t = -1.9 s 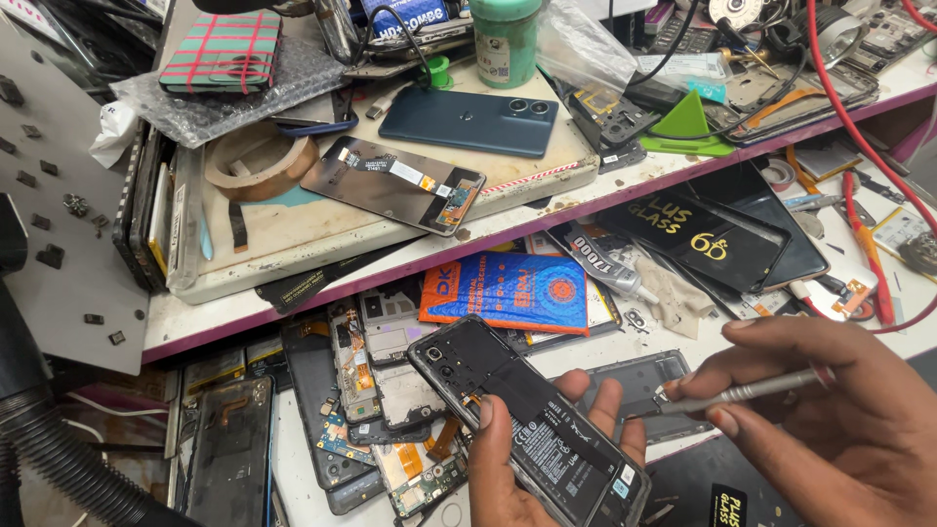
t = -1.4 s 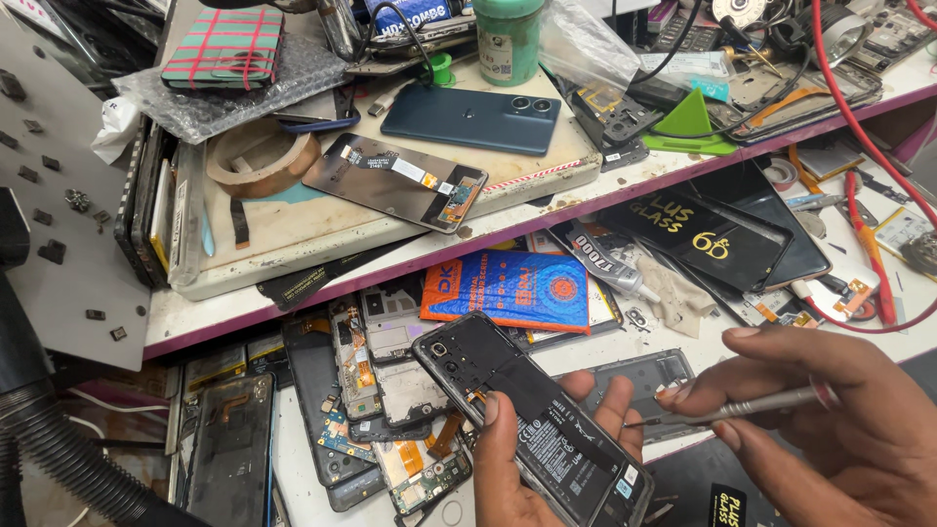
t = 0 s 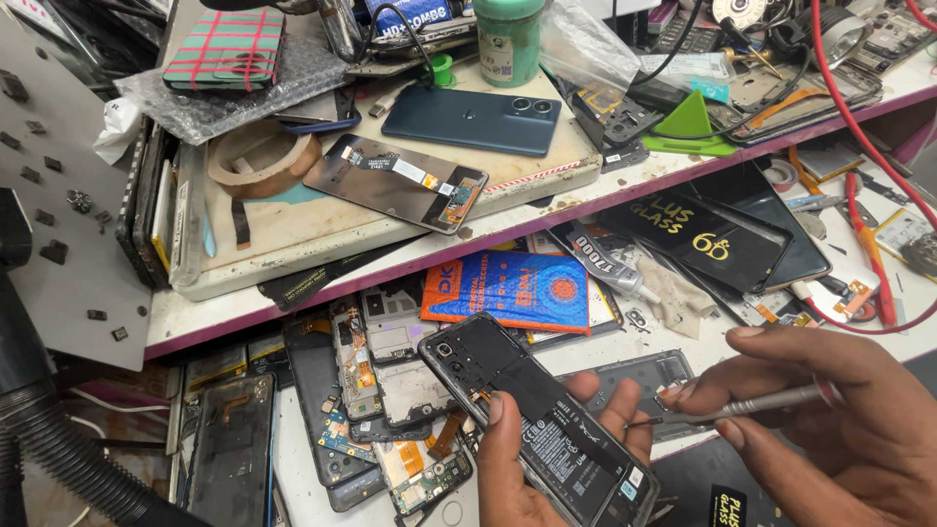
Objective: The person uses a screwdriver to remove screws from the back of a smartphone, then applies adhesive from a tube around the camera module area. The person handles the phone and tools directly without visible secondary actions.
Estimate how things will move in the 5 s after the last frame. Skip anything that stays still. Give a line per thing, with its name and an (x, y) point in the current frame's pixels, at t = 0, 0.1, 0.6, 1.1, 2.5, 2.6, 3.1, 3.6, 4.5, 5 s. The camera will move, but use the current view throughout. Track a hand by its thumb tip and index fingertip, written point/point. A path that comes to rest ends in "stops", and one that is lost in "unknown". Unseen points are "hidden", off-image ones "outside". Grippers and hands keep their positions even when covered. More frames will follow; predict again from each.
black smartphone with back cover removed: (537, 423) (537, 422) (530, 423) (540, 419) (481, 428) (479, 434) (462, 445) (497, 431) (538, 409) (577, 399)
silver precision screwdriver: (739, 408) (740, 407) (791, 435) (764, 436) (680, 386) (670, 392) (694, 398) (748, 439) (749, 476) (816, 446)
left hand: (486, 399)/(549, 381) (484, 399)/(549, 380) (472, 400)/(544, 374) (479, 398)/(548, 362) (407, 427)/(469, 386) (398, 435)/(467, 389) (379, 451)/(449, 396) (404, 439)/(474, 359) (460, 420)/(537, 352) (491, 410)/(567, 340)
right hand: (737, 424)/(747, 342) (739, 421)/(749, 338) (764, 444)/(805, 342) (737, 464)/(764, 366) (669, 413)/(664, 366) (662, 416)/(652, 366) (690, 420)/(697, 348) (740, 449)/(773, 365) (738, 485)/(760, 413) (790, 454)/(823, 389)

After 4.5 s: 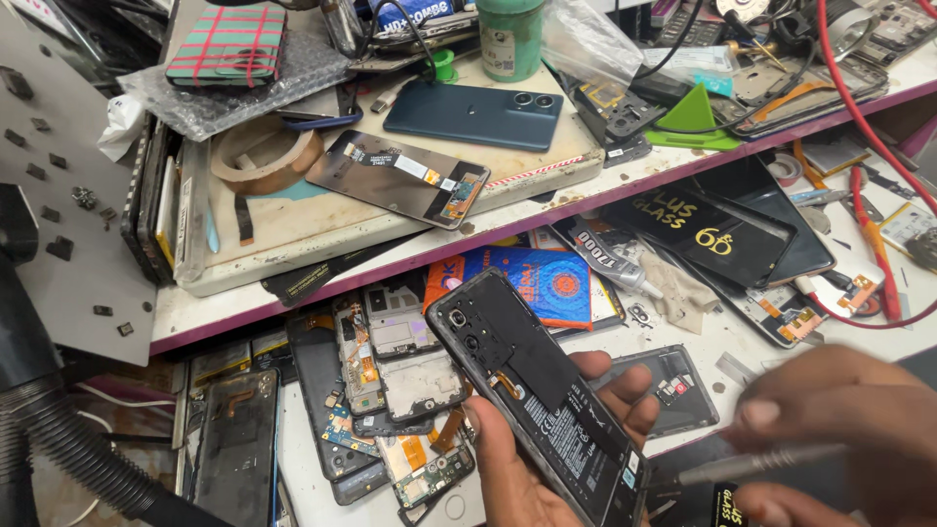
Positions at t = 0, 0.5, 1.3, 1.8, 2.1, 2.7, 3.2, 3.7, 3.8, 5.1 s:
black smartphone with back cover removed: (537, 398) (576, 389) (569, 391) (515, 401) (494, 423) (463, 445) (487, 437) (484, 444) (483, 444) (553, 418)
silver precision screwdriver: (747, 464) (813, 433) (802, 442) (721, 360) (685, 372) (687, 378) (699, 451) (690, 458) (688, 459) (777, 496)
left hand: (460, 409)/(537, 343) (491, 400)/(566, 331) (492, 403)/(561, 335) (431, 406)/(500, 327) (371, 436)/(474, 342) (342, 444)/(437, 350) (369, 438)/(460, 345) (365, 444)/(458, 349) (365, 443)/(457, 349) (454, 405)/(524, 340)
right hand: (736, 473)/(758, 402) (787, 442)/(821, 377) (778, 459)/(801, 389) (713, 383)/(711, 337) (669, 390)/(669, 344) (671, 404)/(671, 348) (698, 462)/(704, 374) (692, 469)/(698, 383) (688, 469)/(695, 383) (754, 525)/(729, 519)

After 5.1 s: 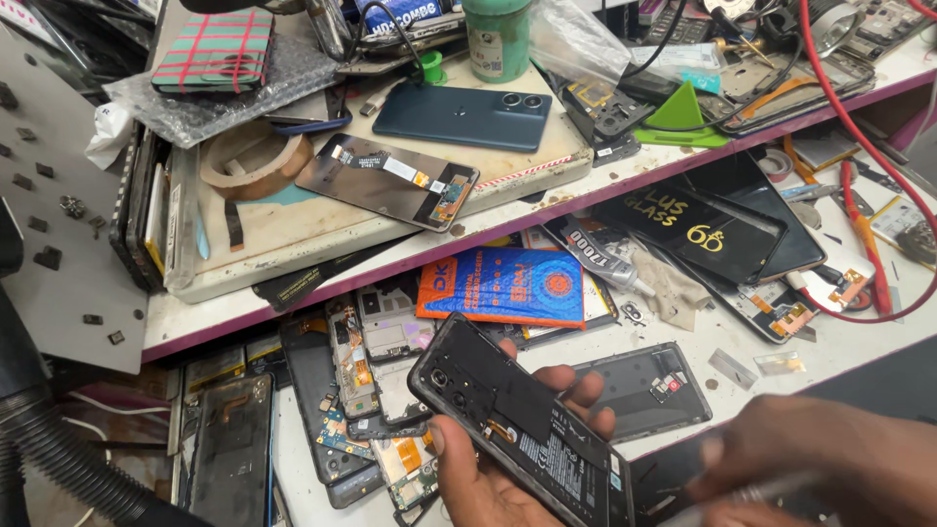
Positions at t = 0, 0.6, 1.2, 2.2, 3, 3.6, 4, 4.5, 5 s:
black smartphone with back cover removed: (524, 425) (511, 424) (467, 438) (439, 432) (464, 420) (459, 423) (459, 417) (457, 430) (446, 429)
silver precision screwdriver: (747, 498) (730, 488) (679, 366) (710, 390) (720, 382) (722, 384) (770, 400) (760, 408) (744, 398)
left hand: (424, 415)/(498, 346) (409, 426)/(486, 348) (356, 437)/(442, 377) (315, 450)/(416, 344) (341, 432)/(444, 333) (336, 436)/(439, 335) (328, 432)/(442, 329) (317, 442)/(448, 327) (306, 436)/(437, 328)
right hand: outside/(701, 521) (734, 521)/(710, 434) (669, 385)/(673, 343) (705, 378)/(741, 314) (719, 374)/(756, 318) (717, 377)/(763, 319) (788, 373)/(789, 345) (781, 386)/(808, 333) (731, 378)/(785, 326)

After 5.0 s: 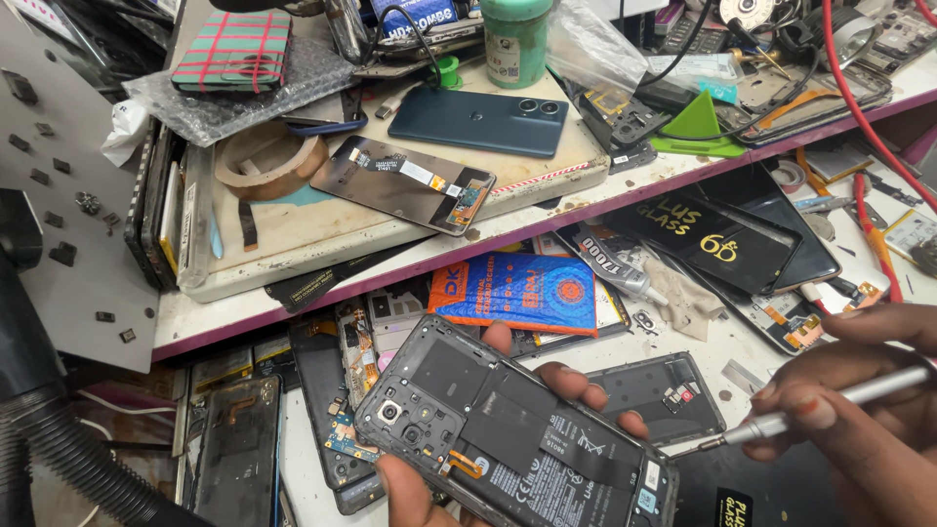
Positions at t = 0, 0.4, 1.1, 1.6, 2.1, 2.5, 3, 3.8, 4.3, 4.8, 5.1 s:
black smartphone with back cover removed: (515, 436) (515, 435) (519, 435) (516, 432) (534, 442) (547, 439) (544, 440) (537, 441) (458, 475) (470, 452) (565, 412)
silver precision screwdriver: (813, 410) (801, 407) (808, 400) (803, 404) (793, 453) (813, 441) (770, 447) (763, 430) (657, 387) (737, 359) (841, 334)
left hand: (369, 441)/(501, 330) (370, 441)/(498, 333) (371, 437)/(498, 329) (369, 439)/(498, 326) (414, 452)/(520, 338) (429, 442)/(530, 342) (433, 441)/(528, 348) (418, 439)/(506, 348) (332, 457)/(437, 406) (319, 460)/(467, 381) (464, 378)/(576, 354)
right hand: (800, 388)/(854, 336) (800, 383)/(843, 333) (804, 380)/(845, 328) (796, 390)/(844, 331) (759, 468)/(791, 377) (766, 446)/(811, 369) (760, 471)/(774, 413) (724, 449)/(743, 355) (638, 405)/(647, 360) (703, 372)/(719, 310) (841, 325)/(899, 284)

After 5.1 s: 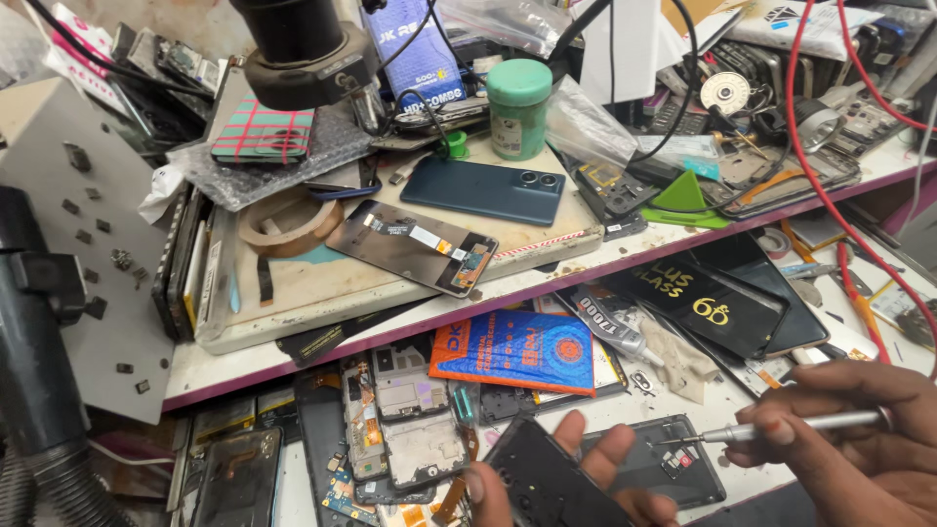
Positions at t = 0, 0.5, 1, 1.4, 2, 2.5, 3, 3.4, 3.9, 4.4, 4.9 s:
black smartphone with back cover removed: (553, 486) (628, 468) (630, 477) (628, 479) (627, 479) (614, 478) (614, 483) (615, 486) (612, 489) (653, 495) (664, 494)
silver precision screwdriver: (776, 427) (802, 413) (815, 431) (806, 433) (805, 433) (800, 428) (794, 431) (796, 437) (800, 441) (835, 513) (820, 523)
left hand: (468, 454)/(565, 431) (548, 436)/(665, 425) (546, 439)/(662, 434) (544, 440)/(663, 430) (544, 445)/(666, 437) (533, 441)/(661, 434) (529, 445)/(659, 432) (529, 446)/(654, 440) (530, 449)/(649, 442) (554, 454)/(655, 431) (578, 459)/(679, 458)
right hand: (774, 420)/(817, 388) (808, 409)/(829, 371) (805, 427)/(881, 352) (795, 436)/(862, 353) (806, 432)/(873, 348) (799, 429)/(859, 351) (797, 435)/(859, 349) (795, 442)/(850, 362) (806, 453)/(860, 372) (855, 410)/(790, 463) (873, 459)/outside

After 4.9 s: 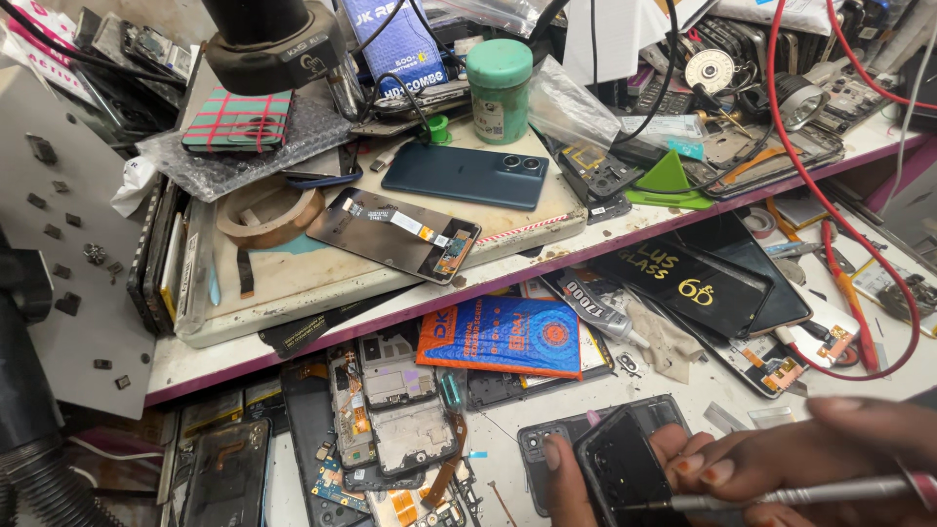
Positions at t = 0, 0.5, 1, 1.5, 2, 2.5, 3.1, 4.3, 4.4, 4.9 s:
black smartphone with back cover removed: (628, 474) (645, 473) (651, 471) (651, 469) (642, 456) (641, 447) (644, 440) (678, 446) (691, 437) (671, 443)
silver precision screwdriver: (776, 498) (809, 502) (798, 489) (880, 461) (849, 417) (864, 420) (889, 414) (864, 398) (860, 387) (828, 394)
left hand: (543, 442)/(645, 438) (566, 448)/(663, 438) (575, 444)/(682, 442) (536, 437)/(692, 405) (538, 424)/(707, 405) (545, 421)/(701, 396) (555, 414)/(701, 392) (603, 412)/(691, 391) (616, 384)/(731, 378) (625, 399)/(716, 398)
right hand: (829, 434)/(767, 504) (812, 525)/(802, 463) (797, 469)/(809, 401) (827, 448)/(816, 413) (823, 415)/(821, 395) (820, 395)/(833, 375) (831, 407)/(854, 361) (868, 418)/(900, 392) (855, 393)/(890, 373) (814, 401)/(849, 369)

